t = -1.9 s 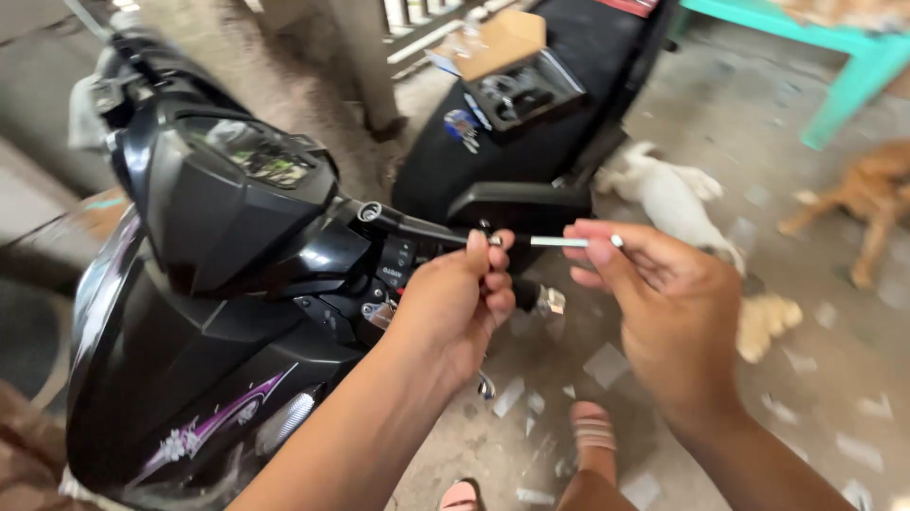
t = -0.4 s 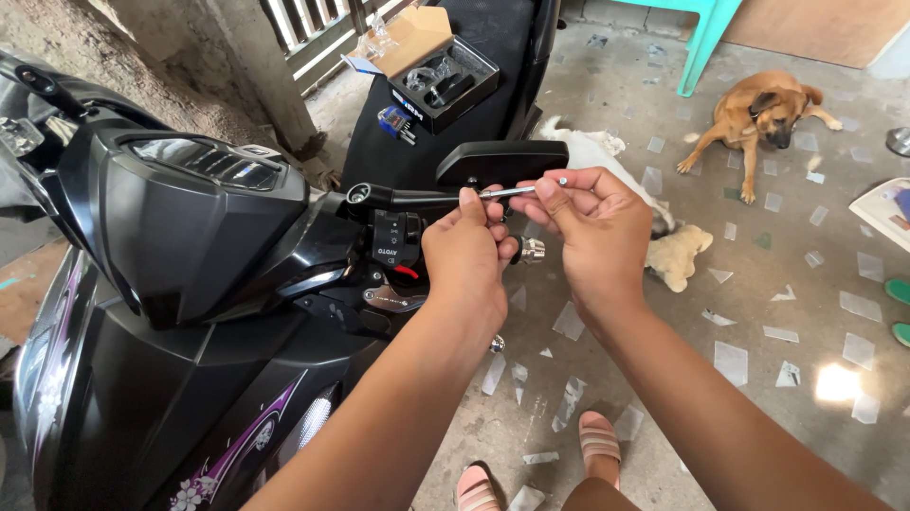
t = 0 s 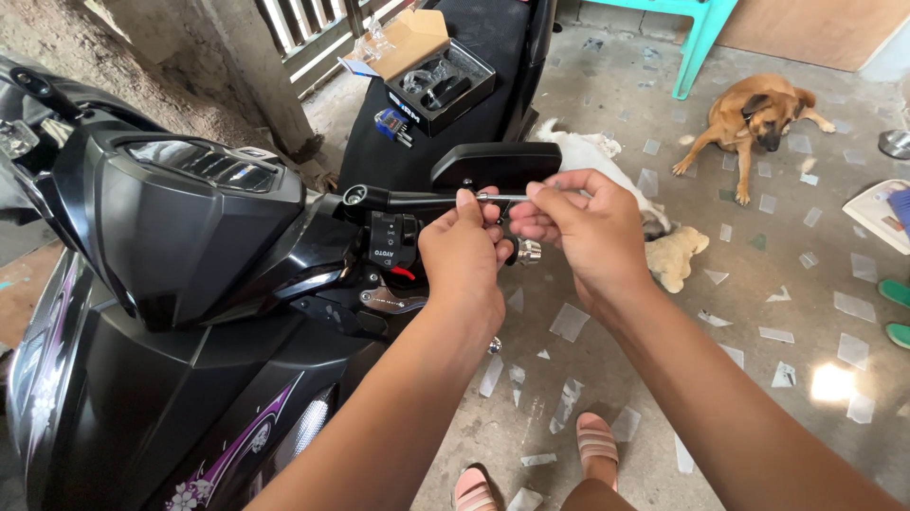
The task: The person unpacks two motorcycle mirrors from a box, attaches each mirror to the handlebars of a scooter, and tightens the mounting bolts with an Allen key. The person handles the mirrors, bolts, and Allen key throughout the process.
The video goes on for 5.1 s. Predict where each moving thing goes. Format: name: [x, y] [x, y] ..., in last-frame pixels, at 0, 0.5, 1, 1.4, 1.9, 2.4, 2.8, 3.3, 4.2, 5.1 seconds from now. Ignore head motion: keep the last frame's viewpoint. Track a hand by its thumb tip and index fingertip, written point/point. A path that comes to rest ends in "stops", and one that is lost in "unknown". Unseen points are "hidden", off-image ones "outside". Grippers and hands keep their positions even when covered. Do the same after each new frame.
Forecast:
right hand: [538, 184]/[547, 189] [553, 186]/[542, 198] [541, 186]/[537, 184] [543, 179]/[538, 206] [548, 182]/[549, 204] [537, 185]/[539, 200] [545, 178]/[546, 202] [548, 186]/[544, 200] [550, 181]/[543, 204] [535, 183]/[529, 215]

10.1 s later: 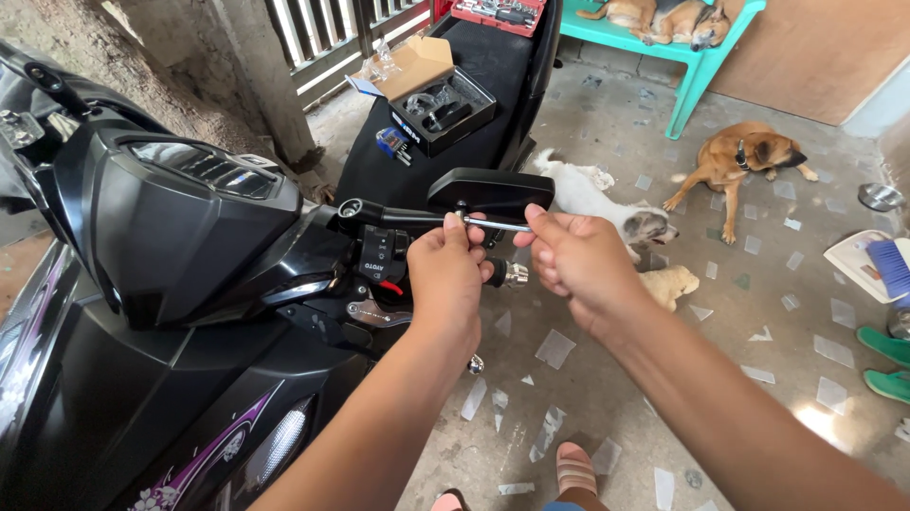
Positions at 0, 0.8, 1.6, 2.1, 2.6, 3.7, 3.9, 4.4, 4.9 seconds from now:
silver Allen key: [506, 226] [540, 237] [502, 267] [493, 273] [495, 243] [497, 226] [493, 225] [508, 247] [599, 296]
black mirror with stem: [491, 190] [499, 203] [507, 199] [504, 205] [506, 194] [513, 195] [517, 194] [499, 187] [473, 184]
left hand: [455, 213]/[486, 225] [498, 150]/[488, 228] [517, 163]/[500, 226] [517, 170]/[478, 240] [507, 161]/[485, 232] [510, 161]/[487, 224] [508, 156]/[494, 228] [445, 235]/[426, 227] [419, 218]/[398, 223]
right hand: [533, 208]/[521, 240] [573, 204]/[549, 227] [501, 227]/[489, 242] [490, 231]/[478, 256] [502, 228]/[489, 253] [497, 234]/[490, 241] [503, 223]/[495, 241] [501, 224]/[490, 240] [609, 265]/[592, 274]

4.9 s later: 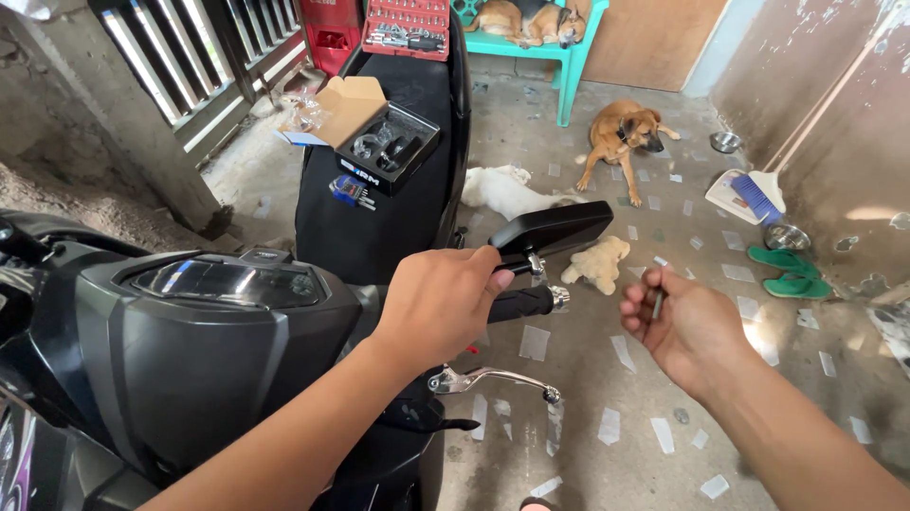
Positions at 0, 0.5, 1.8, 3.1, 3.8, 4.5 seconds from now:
silver Allen key: [660, 298] [658, 199] [451, 279] [455, 239] [436, 220] [460, 234]
left hand: [509, 274]/[482, 283] [519, 281]/[493, 280] [451, 323]/[464, 343] [465, 239]/[447, 267] [444, 229]/[438, 266] [485, 253]/[444, 284]
right hand: [658, 269]/[649, 281] [610, 197]/[637, 214] [579, 272]/[559, 292] [556, 189]/[554, 201] [567, 185]/[564, 197] [571, 195]/[568, 198]

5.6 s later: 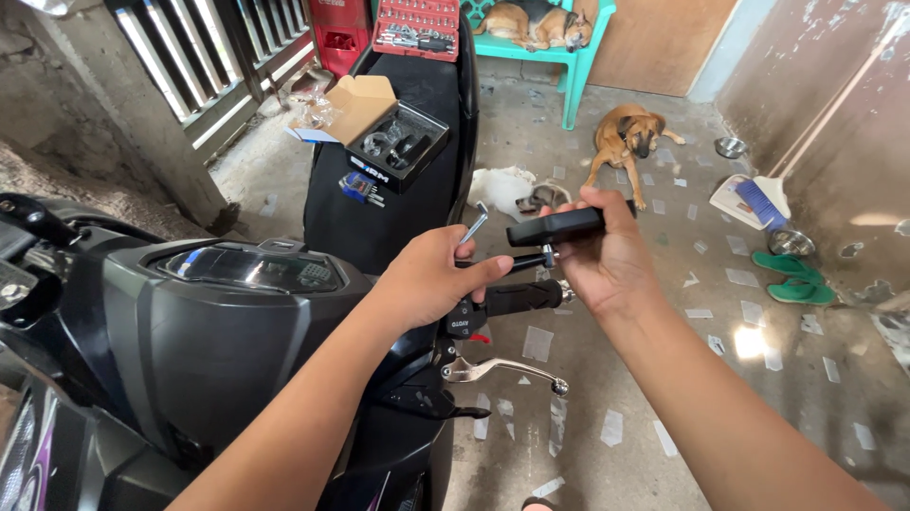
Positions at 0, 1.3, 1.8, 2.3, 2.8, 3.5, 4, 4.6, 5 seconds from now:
silver Allen key: [475, 226] [453, 219] [452, 218] [466, 216] [461, 216] [476, 221] [476, 224] [493, 212] [492, 215]
black mirror with stem: [569, 224] [551, 228] [547, 226] [551, 228] [555, 231] [561, 231] stops
left hand: [511, 263]/[459, 265] [481, 292]/[436, 263] [485, 286]/[437, 262] [501, 293]/[453, 260] [501, 288]/[449, 259] [520, 277]/[474, 259] [515, 283]/[461, 261] [531, 277]/[485, 257] [528, 285]/[479, 255]
right hand: [589, 189]/[590, 199] [556, 244]/[537, 212] [554, 264]/[559, 229] [565, 283]/[574, 258] [563, 276]/[561, 249] [585, 262]/[584, 257] [590, 260]/[586, 258] [533, 252]/[569, 257] [537, 250]/[575, 258]

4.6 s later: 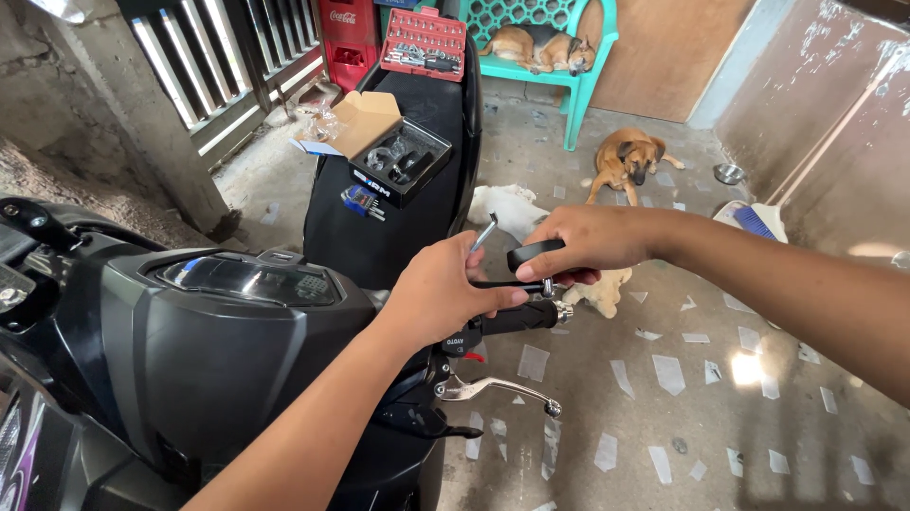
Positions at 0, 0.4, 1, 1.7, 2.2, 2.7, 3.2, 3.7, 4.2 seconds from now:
silver Allen key: [485, 234] [485, 237] [460, 246] [398, 264] [476, 362] [460, 169] [412, 132] [405, 140] [404, 146]
black mirror with stem: [549, 258] [554, 260] [566, 257] [549, 258] [550, 318] hidden hidden hidden hidden
second black mirror: [414, 168] [414, 168] [414, 168] [414, 168] [414, 168] [414, 168] [410, 178] [407, 188] [401, 196]
left hand: [521, 302]/[476, 279] [517, 309]/[470, 276] [494, 258]/[456, 276] [431, 261]/[427, 285] [480, 310]/[488, 331] [486, 172]/[487, 209] [417, 138]/[423, 147] [391, 186]/[386, 196] [391, 197]/[400, 200]
right hand: [524, 276]/[561, 283] [528, 274]/[567, 283] [571, 202]/[548, 248] [573, 255]/[557, 280] [617, 282]/[579, 312] [492, 178]/[486, 213] [410, 119]/[410, 137] [407, 142]/[412, 154] [403, 143]/[403, 151]

